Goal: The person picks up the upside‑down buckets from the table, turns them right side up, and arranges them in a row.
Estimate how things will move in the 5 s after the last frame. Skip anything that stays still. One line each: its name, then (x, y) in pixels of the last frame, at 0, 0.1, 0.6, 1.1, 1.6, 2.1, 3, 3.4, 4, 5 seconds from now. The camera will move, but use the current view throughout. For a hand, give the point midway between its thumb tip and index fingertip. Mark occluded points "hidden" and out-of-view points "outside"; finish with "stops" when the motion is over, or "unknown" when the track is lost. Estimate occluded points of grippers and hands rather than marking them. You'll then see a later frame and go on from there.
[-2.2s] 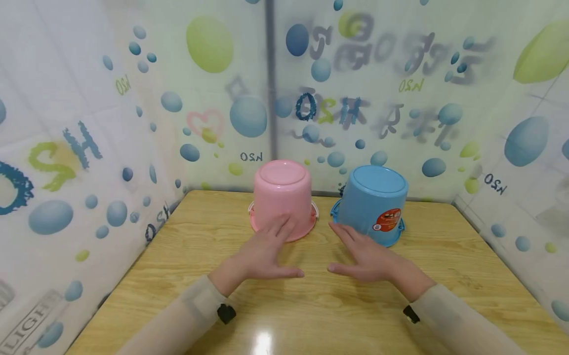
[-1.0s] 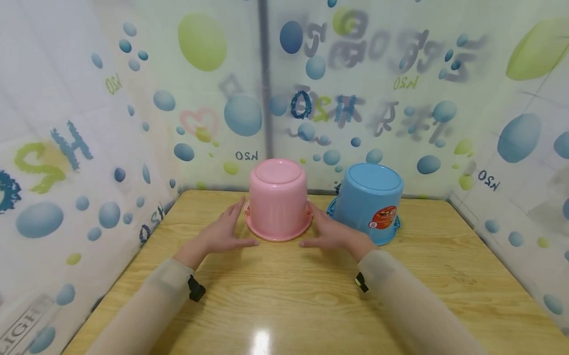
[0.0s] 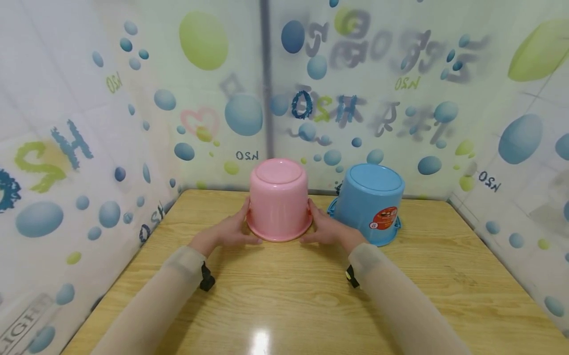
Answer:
pink plastic bucket: (278, 199) (278, 199) (277, 197) (278, 197) (277, 196) (278, 186) (278, 190) (277, 189) (276, 189) (276, 199)
left hand: (251, 216) (250, 216) (247, 213) (245, 212) (243, 211) (244, 201) (237, 191) (235, 189) (236, 194) (239, 187)
right hand: (299, 217) (299, 217) (298, 213) (299, 213) (299, 210) (301, 201) (302, 195) (306, 193) (307, 196) (307, 188)

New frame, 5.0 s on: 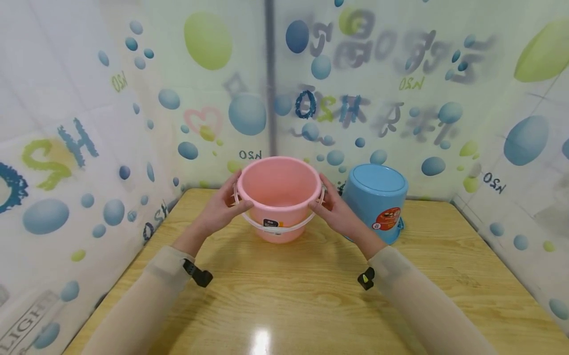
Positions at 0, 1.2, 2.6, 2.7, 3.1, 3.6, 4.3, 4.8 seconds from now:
left hand: (242, 186) (240, 179) (234, 175) (236, 176) (248, 184) (270, 203) (320, 242) (339, 239)
right hand: (311, 187) (307, 176) (313, 172) (315, 176) (324, 195) (338, 222) (368, 241) (393, 235)

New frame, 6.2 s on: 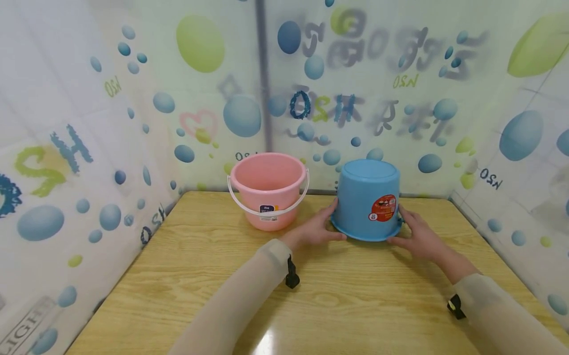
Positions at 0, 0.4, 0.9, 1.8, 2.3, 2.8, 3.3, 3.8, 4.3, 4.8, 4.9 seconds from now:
blue plastic bucket: (367, 200) (366, 199) (366, 194) (369, 187) (371, 195) (368, 196) (367, 197) (368, 201) (366, 207) stops
left hand: (338, 215) (334, 215) (334, 206) (333, 196) (334, 191) (331, 191) (330, 196) (329, 194) (331, 191) stops
right hand: (389, 222) (386, 219) (389, 215) (399, 203) (401, 200) (400, 202) (401, 205) (401, 201) (402, 201) (399, 198) (398, 198)

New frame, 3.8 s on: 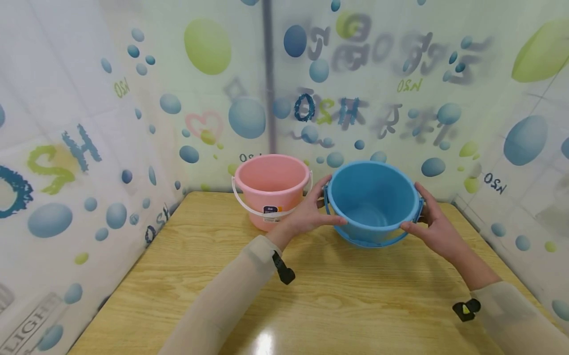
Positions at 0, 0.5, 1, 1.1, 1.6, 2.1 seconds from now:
left hand: (333, 196) (335, 192) (333, 190) (332, 190) (335, 188) (336, 184)
right hand: (404, 204) (405, 203) (402, 201) (402, 200) (403, 195) (403, 191)

